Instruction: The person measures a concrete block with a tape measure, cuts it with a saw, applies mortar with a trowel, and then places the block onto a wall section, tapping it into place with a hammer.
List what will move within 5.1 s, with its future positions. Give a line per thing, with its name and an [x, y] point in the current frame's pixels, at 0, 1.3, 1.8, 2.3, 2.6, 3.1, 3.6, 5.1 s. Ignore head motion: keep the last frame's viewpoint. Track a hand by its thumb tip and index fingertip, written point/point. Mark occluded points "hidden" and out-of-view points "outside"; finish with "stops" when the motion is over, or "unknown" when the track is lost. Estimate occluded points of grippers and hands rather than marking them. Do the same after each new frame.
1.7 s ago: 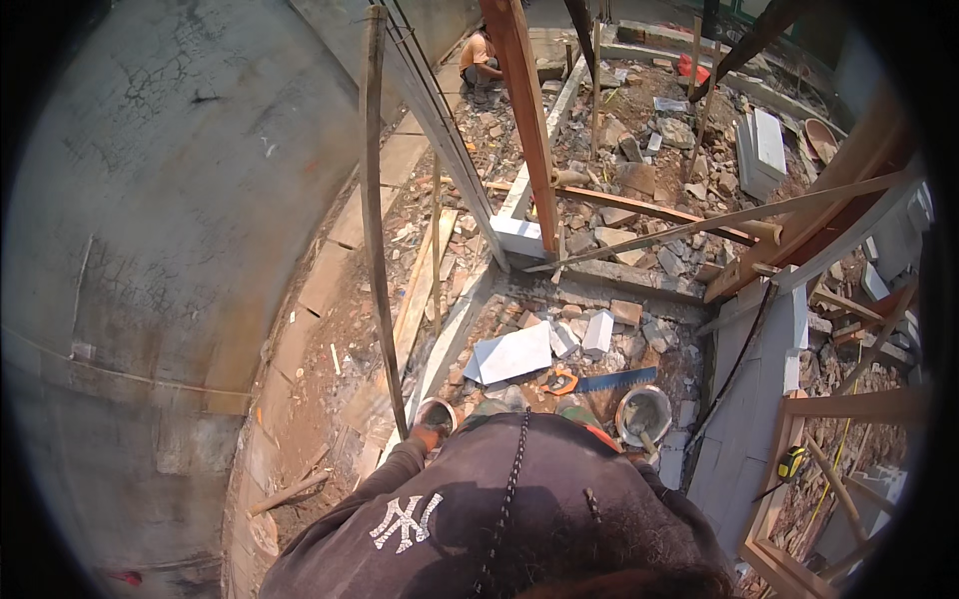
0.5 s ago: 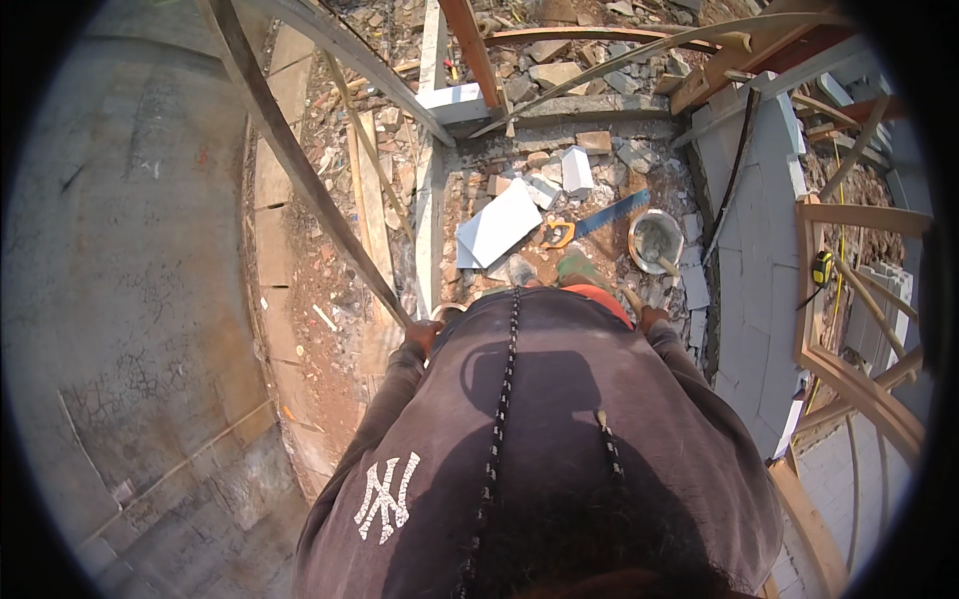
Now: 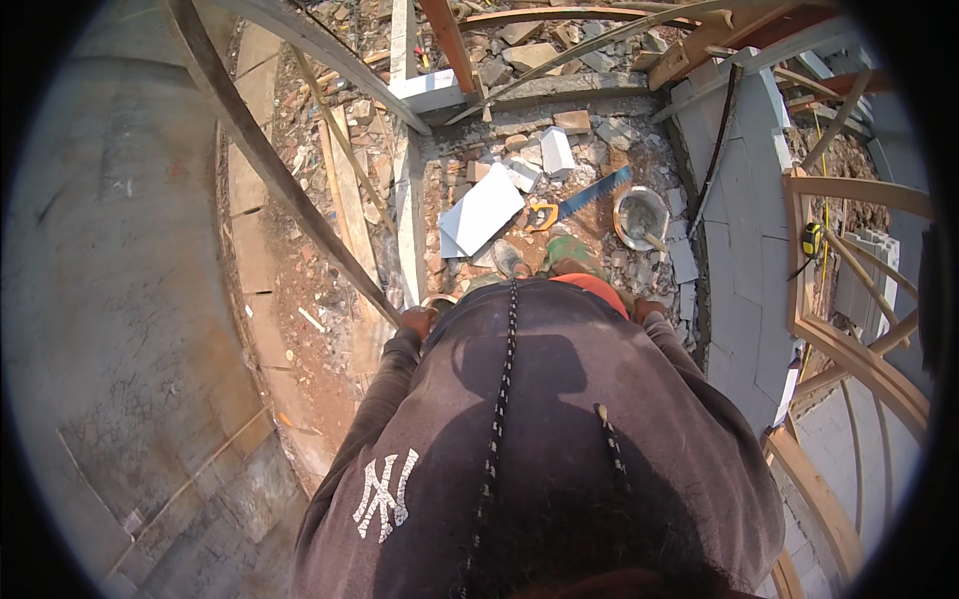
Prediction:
left hand: [436, 322]/[436, 315] [434, 279]/[431, 278] [451, 273]/[443, 277] [463, 235]/[458, 223] [484, 231]/[475, 240] [479, 287]/[465, 297] [488, 312]/[478, 323] [480, 308]/[481, 312]
right hand: [632, 305]/[638, 310] [631, 331]/[631, 329] [658, 335]/[660, 331] [667, 295]/[659, 308] [659, 314]/[654, 320] [682, 263]/[681, 269] [677, 246]/[679, 252] [660, 245]/[662, 252]

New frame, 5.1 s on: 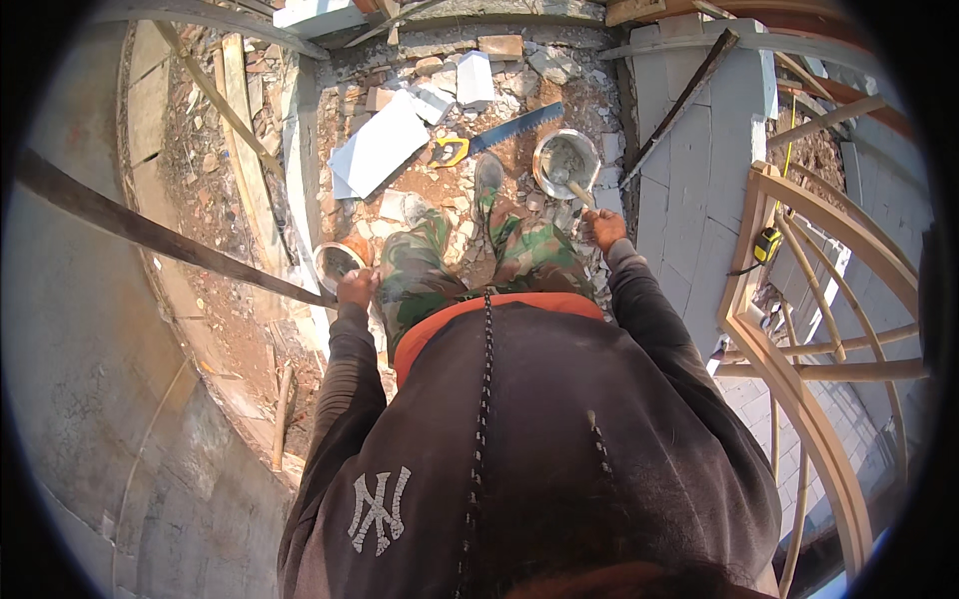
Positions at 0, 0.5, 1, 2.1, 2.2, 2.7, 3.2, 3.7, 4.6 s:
yellow and black tape measure: [766, 246] [772, 243] [672, 190] [365, 173] [363, 173] [340, 186] stops
left hand: [367, 269]/[369, 273] [318, 239]/[315, 242] [342, 178]/[342, 180] [367, 171]/[367, 165] [366, 172]/[364, 165] [337, 189]/[336, 190] stops
right hand: [583, 210]/[584, 218] [765, 236]/[786, 265] [693, 189]/[692, 179] [370, 165]/[369, 165] [369, 165]/[368, 164] [406, 124]/[406, 125] [409, 122]/[412, 123] [408, 124]/[412, 123] [402, 130]/[404, 129]

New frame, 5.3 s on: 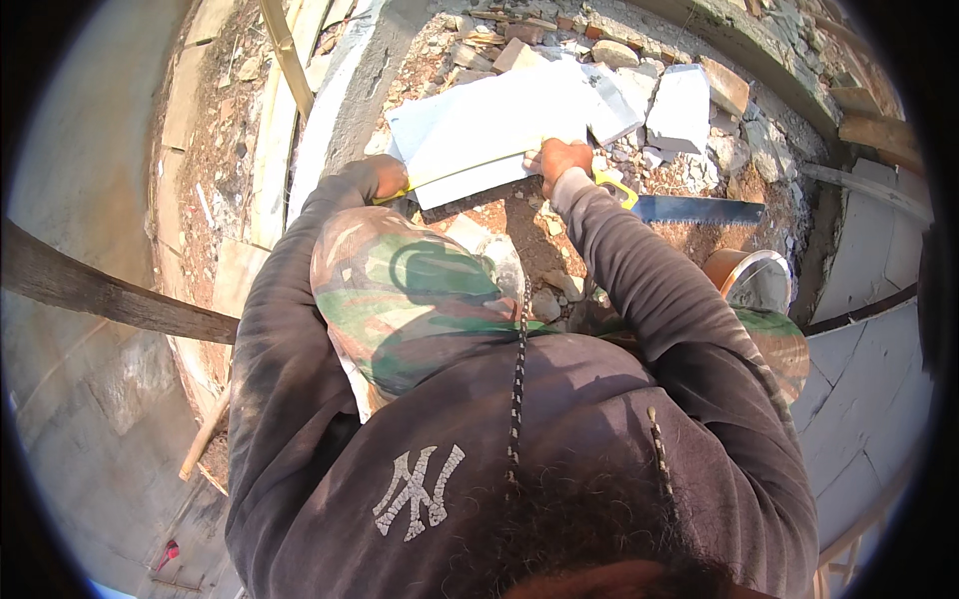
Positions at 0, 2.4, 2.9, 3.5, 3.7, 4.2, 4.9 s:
large white concrete block: [494, 136] [486, 129] [490, 134] [426, 90] [438, 91] [440, 81] [429, 100]
hand saw with orange and yellow handle: [676, 209] [676, 209] [697, 209] [685, 206] [705, 200] [812, 242] [525, 130]
left hand: [404, 185]/[400, 187] [466, 126]/[459, 104] [474, 145]/[459, 87] [399, 118]/[360, 75] [402, 122]/[371, 72] [431, 86]/[395, 28] [416, 103]/[375, 48]

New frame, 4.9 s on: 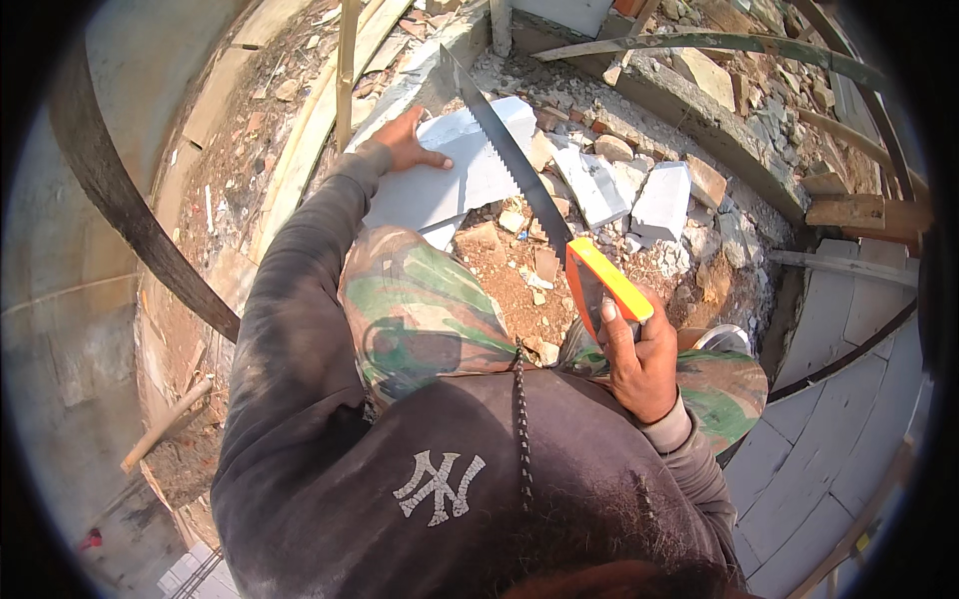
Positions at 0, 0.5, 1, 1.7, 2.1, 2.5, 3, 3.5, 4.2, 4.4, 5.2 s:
hand saw with orange and yellow handle: [539, 202] [537, 208] [542, 218] [538, 199] [550, 215] [564, 212] [563, 194] [548, 197] [535, 201] [535, 202] [522, 167]
left hand: [445, 163]/[419, 106] [461, 153]/[432, 108] [461, 149]/[431, 107] [463, 159]/[437, 115] [466, 158]/[435, 122] [469, 155]/[439, 122] [467, 152]/[437, 110] [461, 154]/[435, 114] [464, 153]/[439, 109] [462, 152]/[438, 109] [467, 160]/[444, 114]
right hand: [609, 311]/[611, 296] [596, 311]/[600, 300] [602, 330]/[609, 312] [587, 283]/[597, 268] [614, 317]/[618, 308] [652, 343]/[653, 294] [662, 314]/[680, 250] [633, 331]/[656, 272] [610, 327]/[625, 278] [604, 331]/[619, 285] [597, 251]/[610, 204]

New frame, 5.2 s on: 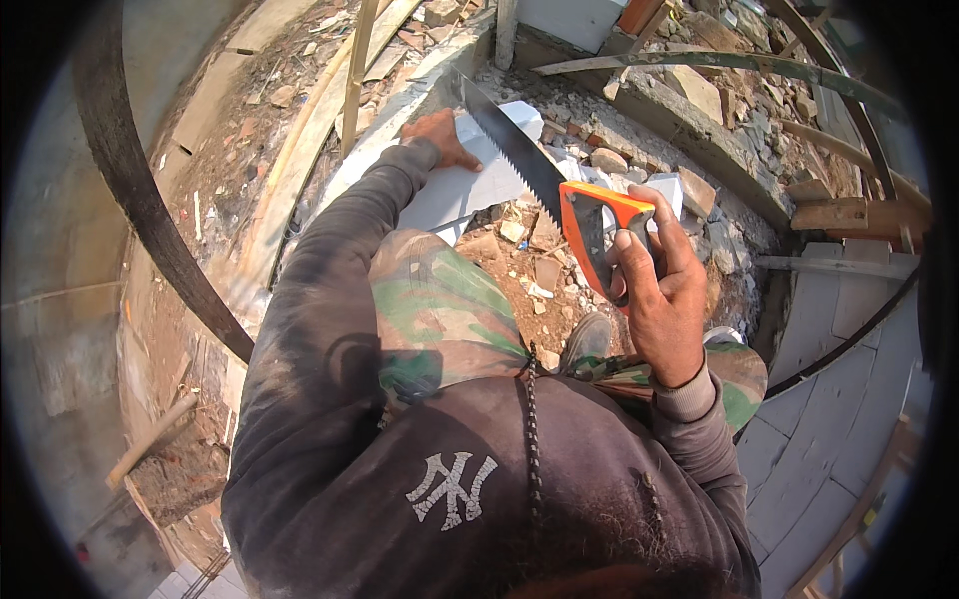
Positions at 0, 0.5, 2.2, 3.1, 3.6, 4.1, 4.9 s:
hand saw with orange and yellow handle: [541, 174] [547, 185] [538, 203] [555, 206] [562, 200] [546, 177] [560, 222]
left hand: [474, 169]/[451, 123] [476, 173]/[450, 129] [474, 158]/[448, 127] [478, 164]/[457, 125] [481, 169]/[460, 128] [485, 174]/[468, 132] [479, 173]/[455, 129]
right hand: [627, 250]/[635, 207] [640, 267]/[643, 224] [603, 299]/[612, 259] [639, 303]/[647, 259] [641, 262]/[649, 224] [609, 212]/[613, 182] [640, 297]/[645, 264]

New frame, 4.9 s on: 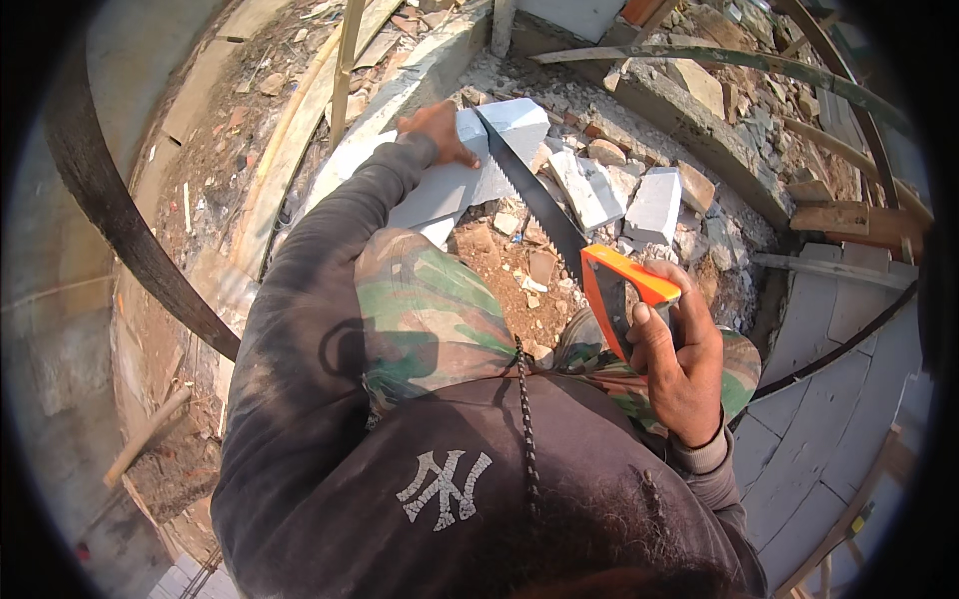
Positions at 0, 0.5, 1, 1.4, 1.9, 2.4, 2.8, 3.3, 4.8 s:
hand saw with orange and yellow handle: [557, 225] [554, 219] [556, 228] [564, 250] [564, 247] [564, 254] [560, 238] [564, 245] [539, 215]
right hand: [639, 307]/[645, 271] [629, 294]/[635, 261] [617, 286]/[624, 256] [625, 319]/[629, 295] [626, 320]/[635, 288] [628, 311]/[629, 289] [623, 299]/[626, 274] [628, 310]/[633, 279] [559, 255]/[567, 232]

